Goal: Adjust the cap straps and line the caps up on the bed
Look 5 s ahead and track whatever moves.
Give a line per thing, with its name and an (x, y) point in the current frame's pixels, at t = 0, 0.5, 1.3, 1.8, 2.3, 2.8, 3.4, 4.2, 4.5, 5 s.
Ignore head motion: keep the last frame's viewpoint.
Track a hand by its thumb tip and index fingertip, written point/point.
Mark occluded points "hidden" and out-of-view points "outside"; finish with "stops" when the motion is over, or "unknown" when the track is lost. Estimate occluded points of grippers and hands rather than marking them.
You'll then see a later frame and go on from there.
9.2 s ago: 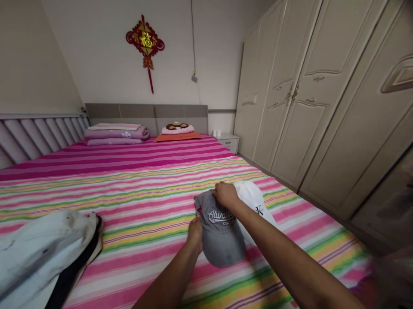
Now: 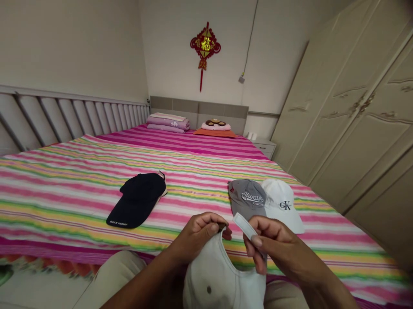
off-white cap with polo logo: (219, 280) (216, 277) (217, 281) (216, 284) (216, 290) stops
left hand: (218, 225)/(225, 226) (219, 223)/(224, 217) (221, 225)/(226, 220) (220, 230)/(227, 221) (222, 238)/(233, 226) (222, 237)/(233, 227) (225, 241)/(233, 225) (224, 243)/(219, 211) (226, 246)/(221, 214) (225, 246)/(219, 209)
right hand: (250, 237)/(247, 242) (237, 223)/(243, 236) (232, 223)/(236, 236) (230, 225)/(234, 235) (231, 228)/(238, 239) (230, 230)/(235, 243) (230, 230)/(235, 246) (234, 236)/(237, 249) (233, 230)/(233, 245) (232, 235)/(233, 249)

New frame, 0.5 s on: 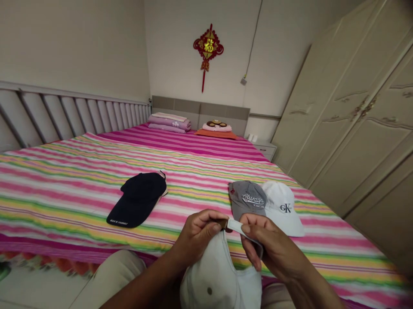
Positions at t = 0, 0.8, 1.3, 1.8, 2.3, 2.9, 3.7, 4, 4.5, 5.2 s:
off-white cap with polo logo: (218, 279) (219, 283) (218, 286) (219, 292) stops
left hand: (222, 225)/(226, 219) (223, 226)/(228, 222) (223, 232)/(229, 222) (225, 239)/(235, 228) (224, 238)/(236, 228) (228, 243)/(236, 227) (226, 245)/(222, 213) (229, 248)/(224, 215) (227, 248)/(221, 210) (230, 249)/(230, 238)
right hand: (240, 225)/(245, 238) (235, 225)/(238, 237) (232, 227)/(236, 237) (234, 230)/(240, 241) (232, 232)/(238, 245) (233, 232)/(238, 248) (236, 238)/(239, 251) (235, 232)/(235, 247) (235, 237)/(234, 251) (237, 239)/(238, 250)

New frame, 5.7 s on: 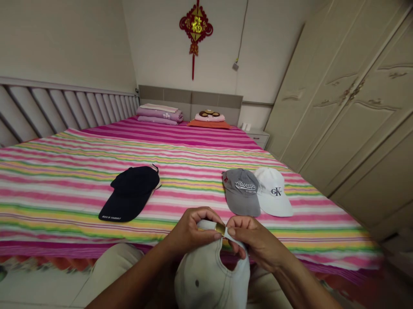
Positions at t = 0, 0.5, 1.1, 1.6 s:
left hand: (223, 237)/(222, 226) (223, 227)/(217, 236) (213, 225)/(213, 234) (206, 210)/(204, 217)
right hand: (227, 229)/(229, 237) (226, 226)/(231, 235) (224, 226)/(230, 233) (229, 212)/(234, 231)

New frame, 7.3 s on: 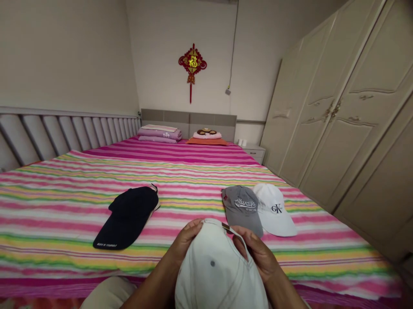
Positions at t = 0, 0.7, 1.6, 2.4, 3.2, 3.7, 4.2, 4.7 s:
off-white cap with polo logo: (219, 273) (214, 276) (210, 261) (207, 263) (199, 256) (200, 248) (197, 235) (205, 205)
right hand: (245, 231)/(230, 231) (233, 241)/(225, 239) (244, 239)/(228, 240) unknown

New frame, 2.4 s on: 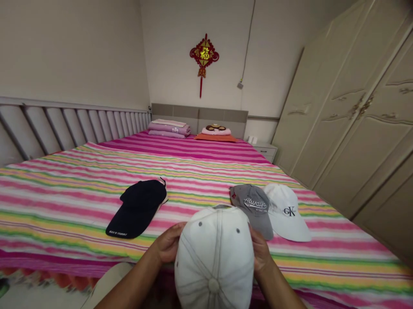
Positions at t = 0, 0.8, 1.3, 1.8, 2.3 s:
off-white cap with polo logo: (215, 261) (207, 252) (208, 245) (205, 231) (213, 201)
left hand: (187, 224)/(195, 226) (186, 213)/(194, 214) (189, 232)/(193, 227) (191, 222)/(190, 216) (205, 195)/(203, 194)

